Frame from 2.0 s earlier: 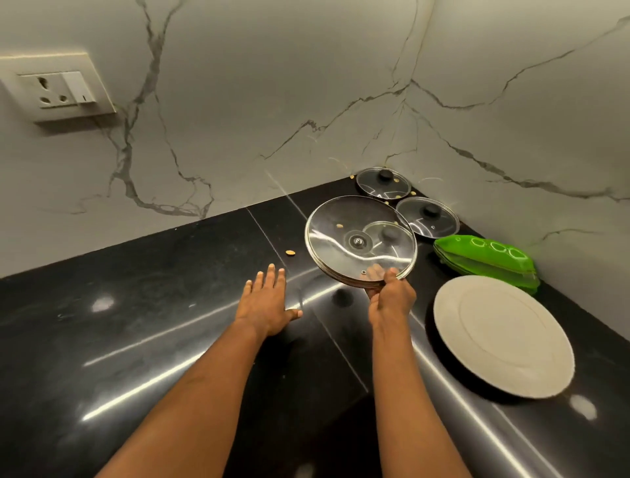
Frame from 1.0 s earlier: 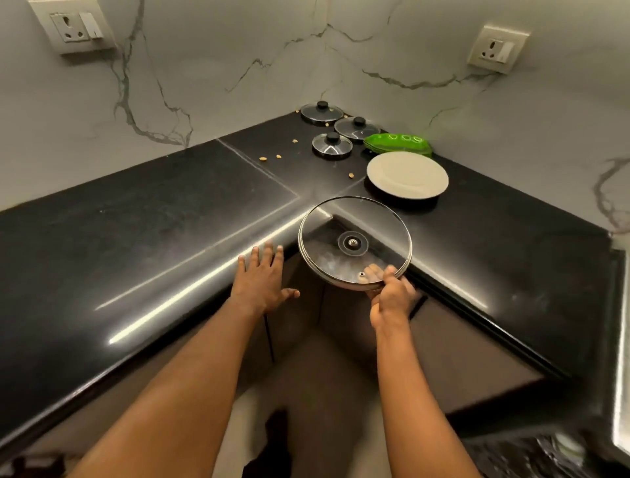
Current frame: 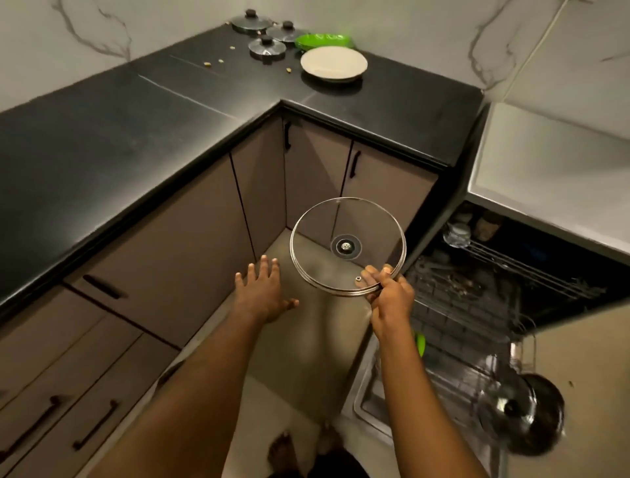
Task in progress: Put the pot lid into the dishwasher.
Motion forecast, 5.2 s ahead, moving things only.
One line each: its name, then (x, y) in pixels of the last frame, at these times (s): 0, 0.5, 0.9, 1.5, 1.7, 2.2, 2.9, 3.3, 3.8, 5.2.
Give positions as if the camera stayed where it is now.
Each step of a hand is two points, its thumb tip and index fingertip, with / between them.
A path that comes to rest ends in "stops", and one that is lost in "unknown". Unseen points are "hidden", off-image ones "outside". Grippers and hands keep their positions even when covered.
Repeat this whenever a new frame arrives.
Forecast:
large glass pot lid: (348, 246) (449, 378) (510, 434) (521, 412) (525, 402) (519, 393) (520, 393) (520, 392) (517, 390) (508, 396)
left hand: (298, 298)/(271, 254) (394, 409)/(373, 348) (452, 459)/(432, 399) (461, 428)/(460, 394) (459, 424)/(464, 395) (454, 441)/(459, 408) (457, 441)/(461, 409) stops
right hand: (377, 273)/(381, 270) (479, 408)/(480, 405) (534, 454)/(533, 453) (543, 424)/(545, 426) (542, 411)/(546, 414) (530, 402)/(536, 404) (534, 399)/(540, 402) (534, 402)/(540, 404) (530, 391)/(539, 393) (517, 404)/(520, 406)

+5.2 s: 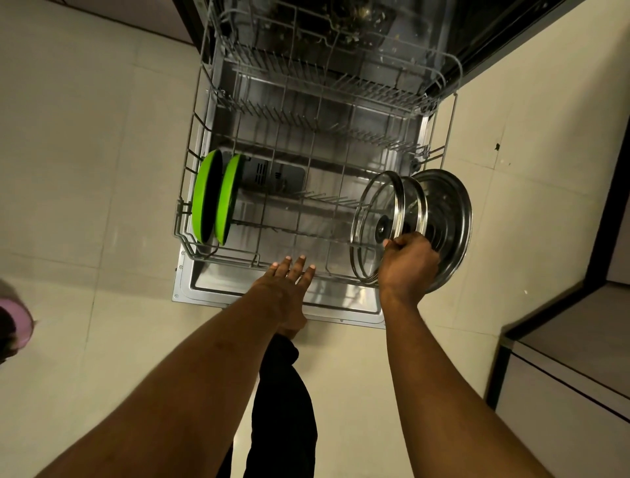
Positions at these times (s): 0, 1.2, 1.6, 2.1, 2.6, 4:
large glass pot lid: (378, 228) (457, 376) hidden hidden hidden hidden
left hand: (302, 315)/(313, 261) (86, 391)/(36, 204) unknown
right hand: (391, 239)/(397, 238) (260, 344)/(272, 215) unknown

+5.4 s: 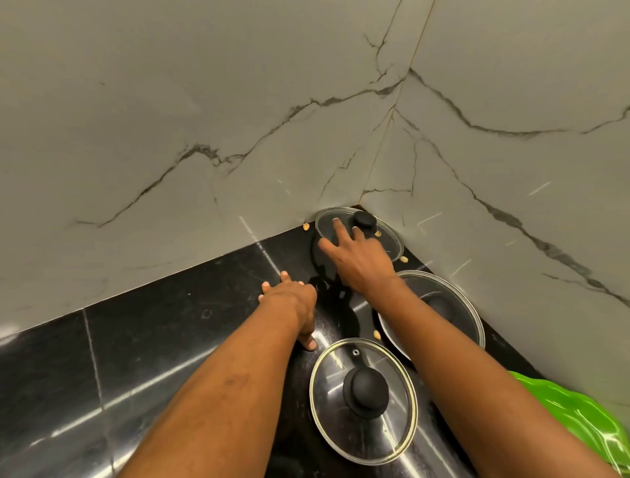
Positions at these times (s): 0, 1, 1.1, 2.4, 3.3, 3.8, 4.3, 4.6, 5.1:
medium glass pot lid with black knob: (360, 234) (372, 301) (373, 345) hidden hidden hidden hidden hidden hidden
left hand: (313, 342)/(302, 282) (276, 406)/(249, 325) (264, 447)/(234, 351) unknown
right hand: (344, 258)/(331, 238) (402, 345)/(398, 342) (406, 389)/(400, 389) unknown

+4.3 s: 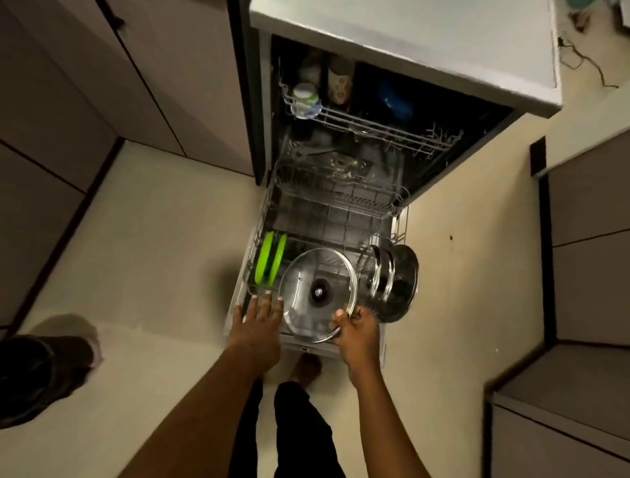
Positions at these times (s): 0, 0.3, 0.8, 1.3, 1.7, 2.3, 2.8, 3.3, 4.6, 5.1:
medium glass pot lid with black knob: (318, 294) (354, 278) (356, 267) (358, 267) (359, 268) (356, 272) (352, 273) (351, 271) (364, 287) hidden
left hand: (281, 335)/(281, 290) (308, 317)/(315, 282) (324, 330)/(330, 299) (324, 329)/(330, 300) (326, 330)/(330, 300) (327, 331)/(331, 301) (329, 331)/(331, 300) (328, 330)/(330, 301) (261, 276)/(253, 229) (10, 110)/outside
right hand: (336, 311)/(339, 314) (362, 290)/(365, 290) (359, 279)/(365, 278) (361, 276)/(367, 277) (362, 279)/(368, 279) (361, 282)/(367, 282) (363, 271)/(369, 271) (358, 277)/(362, 271) (309, 261)/(320, 222) (94, 89)/outside

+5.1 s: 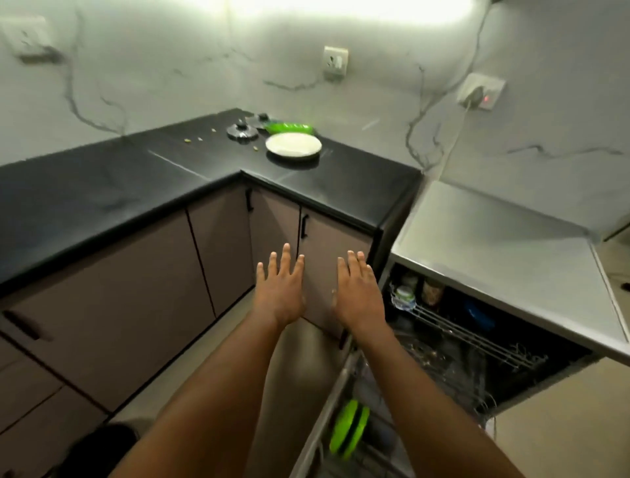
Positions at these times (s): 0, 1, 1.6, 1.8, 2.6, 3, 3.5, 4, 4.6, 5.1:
medium glass pot lid with black knob: (262, 122) (262, 122) (262, 122) (262, 122) (262, 122) (262, 122) (260, 117) (266, 102) (260, 119) (264, 130)
left hand: (298, 288)/(298, 249) (198, 176)/(202, 150) (218, 146)/(219, 127) (225, 142)/(223, 123) (230, 148)/(214, 132) (224, 143)/(214, 135) (227, 147)/(215, 135) (228, 151)/(215, 136) (231, 147)/(221, 128) (232, 143)/(220, 133)
right hand: (335, 287)/(342, 251) (227, 164)/(233, 140) (246, 136)/(246, 119) (250, 129)/(249, 114) (256, 117)/(255, 106) (255, 122)/(251, 116) (253, 118)/(250, 117) (268, 99)/(268, 98) (263, 118)/(261, 116) (268, 131)/(266, 128)

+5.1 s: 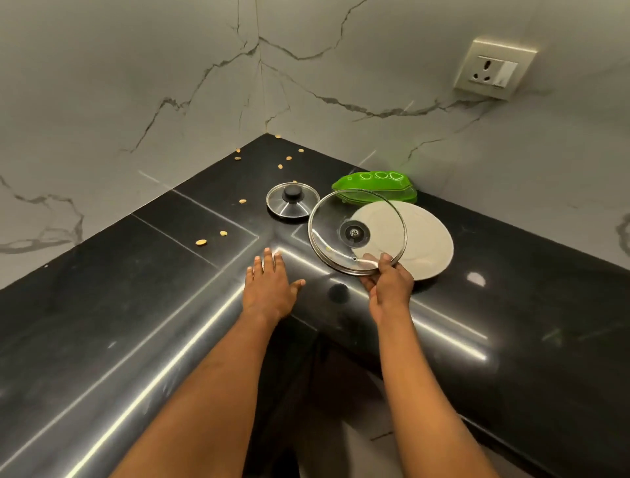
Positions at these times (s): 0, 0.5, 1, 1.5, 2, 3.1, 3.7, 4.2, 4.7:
medium glass pot lid with black knob: (356, 233) (398, 362) outside outside outside outside outside outside outside
left hand: (302, 280)/(274, 252) (333, 437)/(296, 374) outside outside unknown
right hand: (382, 260)/(379, 255) (450, 426)/(445, 428) outside outside unknown

